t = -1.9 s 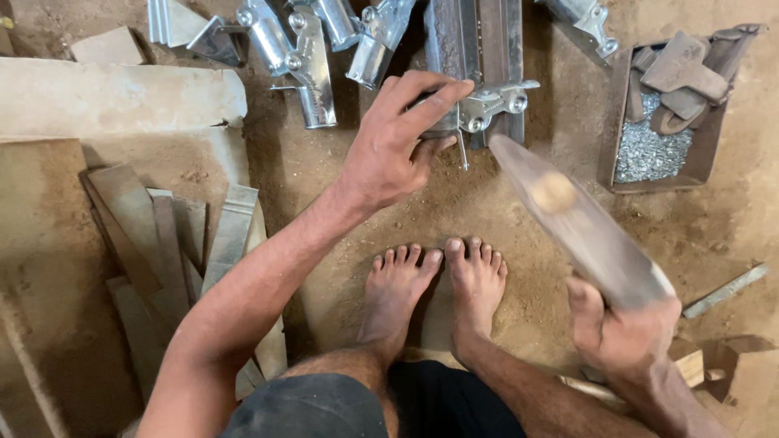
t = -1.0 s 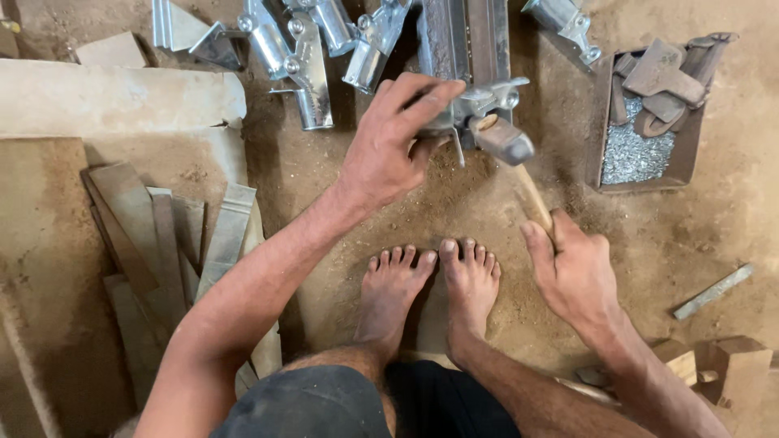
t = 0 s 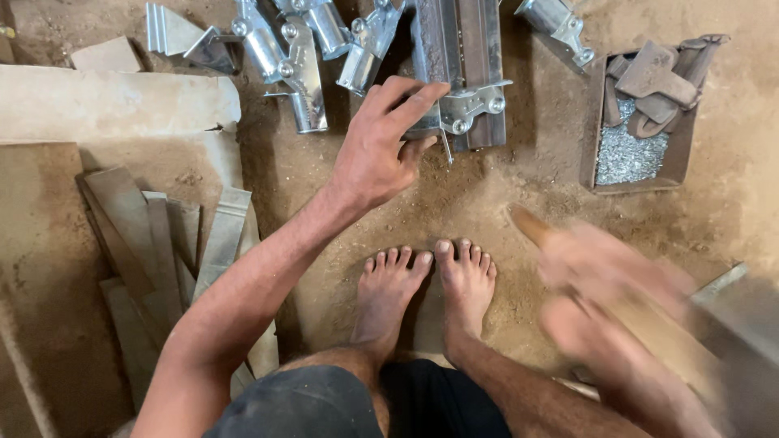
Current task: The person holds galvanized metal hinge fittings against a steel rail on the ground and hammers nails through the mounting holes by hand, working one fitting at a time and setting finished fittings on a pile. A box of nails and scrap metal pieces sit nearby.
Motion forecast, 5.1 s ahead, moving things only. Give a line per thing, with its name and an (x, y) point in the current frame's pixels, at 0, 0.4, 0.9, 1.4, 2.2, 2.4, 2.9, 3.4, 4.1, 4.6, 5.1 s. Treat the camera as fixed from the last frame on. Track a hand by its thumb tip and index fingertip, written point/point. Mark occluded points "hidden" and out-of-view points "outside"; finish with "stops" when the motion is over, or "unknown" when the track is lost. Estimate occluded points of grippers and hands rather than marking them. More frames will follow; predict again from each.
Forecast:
wooden-handled hammer: (663, 335) (525, 244) (525, 244) (525, 244) (577, 218) (575, 182) (558, 158) (606, 202) (721, 335) (520, 235) (520, 235)
galvanized hinge fitting: (453, 109) (451, 109) (446, 98) (448, 100) (456, 114) (457, 112) (463, 114) (462, 115) (462, 113) (455, 64) (415, 57)
left hand: (424, 139)/(443, 87) (433, 146)/(440, 84) (433, 138)/(426, 80) (434, 138)/(432, 75) (441, 148)/(451, 84) (441, 147)/(449, 84) (430, 142)/(458, 90) (430, 144)/(456, 90) (431, 143)/(453, 87) (440, 62)/(423, 38) outside/(397, 12)
right hand: (556, 298)/(547, 270) (586, 237)/(582, 229) (541, 181)/(542, 171) (499, 133)/(507, 113) (564, 279)/(574, 287) (572, 247)/(580, 260) (564, 235)/(573, 255) (588, 251)/(586, 242) (642, 308)/(605, 281) (589, 238)/(585, 230) (474, 154)/(478, 146)

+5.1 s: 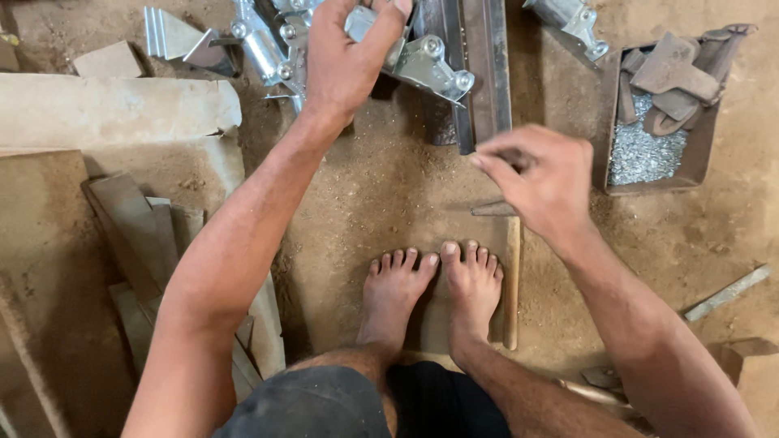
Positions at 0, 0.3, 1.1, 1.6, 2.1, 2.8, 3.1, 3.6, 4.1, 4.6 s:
wooden-handled hammer: (512, 249) (512, 249) (552, 220) (600, 279) (656, 280) (534, 248) (534, 248) (534, 248) (534, 248) (556, 243)
galvanized hinge fitting: (414, 58) (411, 80) (427, 108) (428, 110) (429, 107) (434, 118) (433, 132) (431, 140) (436, 140) (454, 132)
left hand: outside/(394, 12) (398, 18)/(388, 46) (419, 65)/(398, 73) (419, 62)/(398, 72) (421, 58)/(401, 67) (431, 70)/(413, 82) (434, 91)/(412, 100) (434, 99)/(414, 104) (439, 96)/(416, 105) (459, 90)/(431, 91)
right hand: (478, 156)/(482, 148) (486, 172)/(499, 156) (561, 279)/(586, 270) (545, 245)/(564, 241) (580, 279)/(581, 267) (618, 232)/(610, 222) (551, 224)/(548, 222) (528, 202)/(524, 195) (496, 172)/(507, 151) (568, 296)/(581, 290)

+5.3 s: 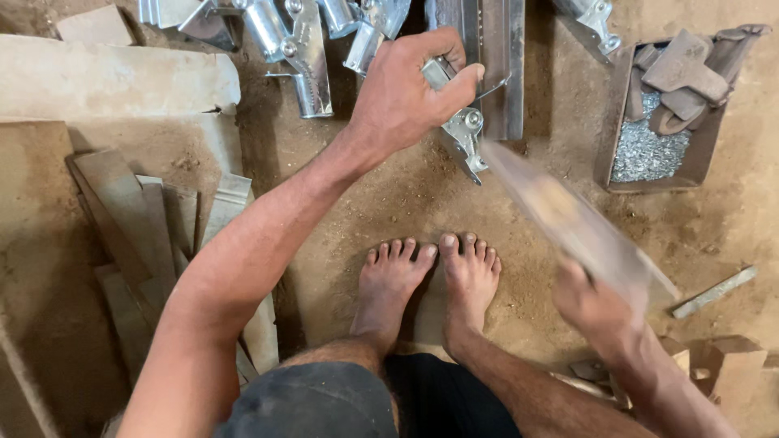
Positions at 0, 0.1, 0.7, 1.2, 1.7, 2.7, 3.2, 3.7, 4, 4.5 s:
wooden-handled hammer: (570, 221) (532, 155) (603, 237) (504, 222) (504, 222) (519, 226) (566, 195) (534, 153) (545, 175) (561, 176)
galvanized hinge fitting: (461, 122) (459, 121) (459, 118) outside (672, 16) stops
galvanized hinge fitting: (309, 64) (309, 64) (309, 64) (309, 64) (309, 64) (438, 51) (469, 79) (474, 97) stops
left hand: (473, 72)/(454, 77) (471, 70)/(454, 75) (478, 67)/(458, 72) (559, 6)/outside (336, 82)/(263, 56) (412, 102)/(401, 46) (451, 118)/(460, 48) (436, 108)/(475, 73) (431, 107)/(470, 71) (431, 122)/(468, 73)
right hand: (564, 250)/(567, 251) (564, 240)/(577, 244) (546, 246)/(560, 225) (523, 190)/(529, 182) (501, 159)/(509, 147) (528, 263)/(548, 249) (572, 266)/(577, 270) (556, 232)/(572, 238) (553, 234)/(569, 241) (564, 246)/(577, 243)

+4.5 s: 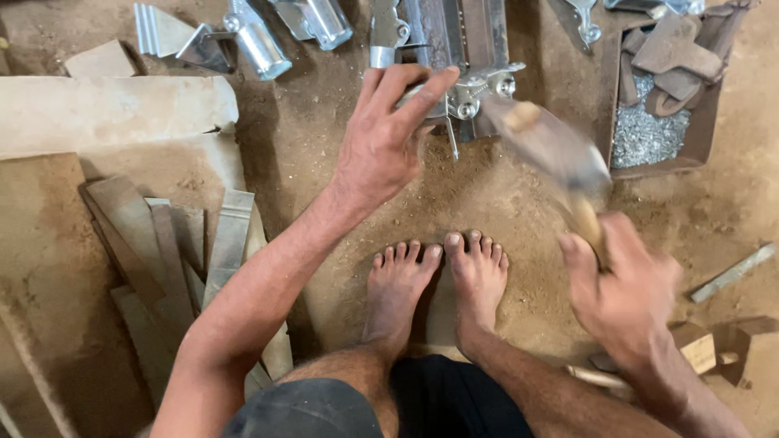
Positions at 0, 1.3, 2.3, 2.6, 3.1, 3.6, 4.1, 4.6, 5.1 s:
wooden-handled hammer: (557, 164) (538, 233) (556, 234) (596, 171) (572, 143) (708, 299) (533, 214) stops
galvanized hinge fitting: (465, 95) (445, 78) (463, 100) (467, 104) (468, 104) (468, 100) (458, 64) (422, 38) (401, 68)
left hand: (422, 122)/(452, 70) (425, 122)/(421, 53) (435, 134)/(454, 77) (431, 133)/(456, 76) (427, 134)/(456, 79) (430, 137)/(454, 79) (435, 74)/(416, 39) outside (393, 12)/(378, 39)
right hand: (567, 234)/(580, 230) (547, 171)/(549, 166) (571, 286)/(586, 271) (581, 235)/(594, 235) (591, 234)/(602, 239) (595, 251)/(602, 231) (625, 160)/(643, 152) (687, 115)/(689, 114) (507, 156)/(506, 140)

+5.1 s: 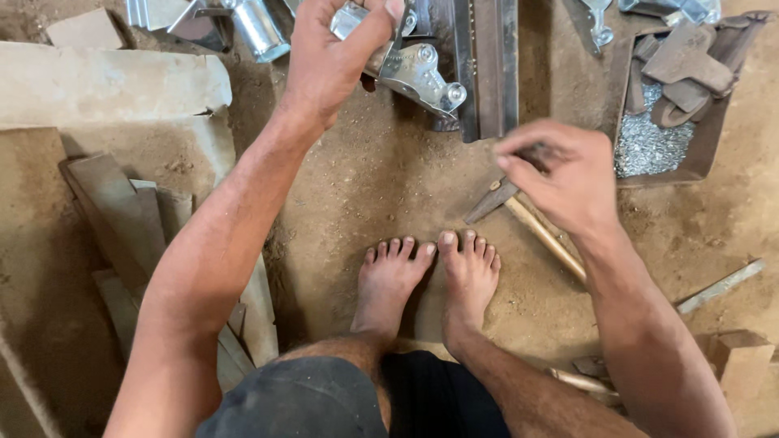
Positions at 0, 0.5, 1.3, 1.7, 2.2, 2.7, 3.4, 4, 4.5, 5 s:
wooden-handled hammer: (526, 219) (526, 219) (563, 177) (562, 177) (598, 231) (632, 258) (520, 244) (520, 244) (513, 226) (583, 188)
galvanized hinge fitting: (404, 63) (428, 86) (429, 81) (430, 92) (433, 91) (434, 90) (424, 110) (409, 133) (456, 115) (460, 118)
left hand: (399, 3)/(382, 29) (423, 28)/(406, 50) (417, 28)/(404, 49) (428, 42)/(407, 53) (431, 40)/(412, 49) (430, 39)/(412, 46) (432, 55)/(417, 66) (414, 86)/(399, 94) (465, 73)/(440, 82) (475, 79)/(448, 80)
right hand: (507, 160)/(507, 144) (518, 203)/(541, 186) (566, 253)/(586, 261) (569, 255)/(587, 266) (561, 258)/(575, 257) (563, 266)/(585, 267) (594, 214)/(589, 203) (461, 126)/(473, 105) (518, 261)/(536, 254) (582, 271)/(586, 265)

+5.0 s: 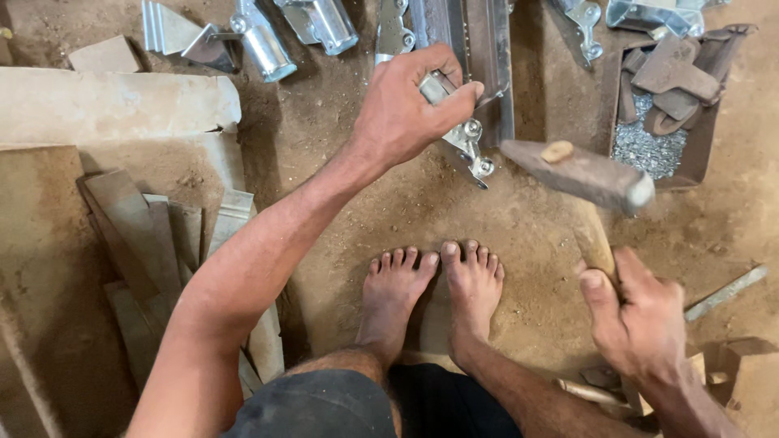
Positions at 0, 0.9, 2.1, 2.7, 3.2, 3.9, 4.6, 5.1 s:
wooden-handled hammer: (582, 195) (660, 293) (523, 228) stops
galvanized hinge fitting: (460, 129) (459, 128) (394, 154) hidden hidden hidden hidden hidden
galvanized hinge fitting: (392, 29) (392, 29) (392, 29) (392, 29) (393, 55) outside (491, 43) (457, 66)
left hand: (473, 92)/(448, 94) (467, 91)/(446, 93) (401, 92)/(419, 111) (414, 32)/outside (386, 110)/(365, 30) outside (444, 74)/(476, 20) (429, 108)/(431, 50)
right hand: (584, 276)/(589, 270) (572, 281)/(586, 276) (578, 233)/(571, 221) (535, 228)/(530, 220) (547, 227)/(544, 220) (559, 237)/(555, 233) (543, 234)/(536, 230) (535, 236)/(532, 229)

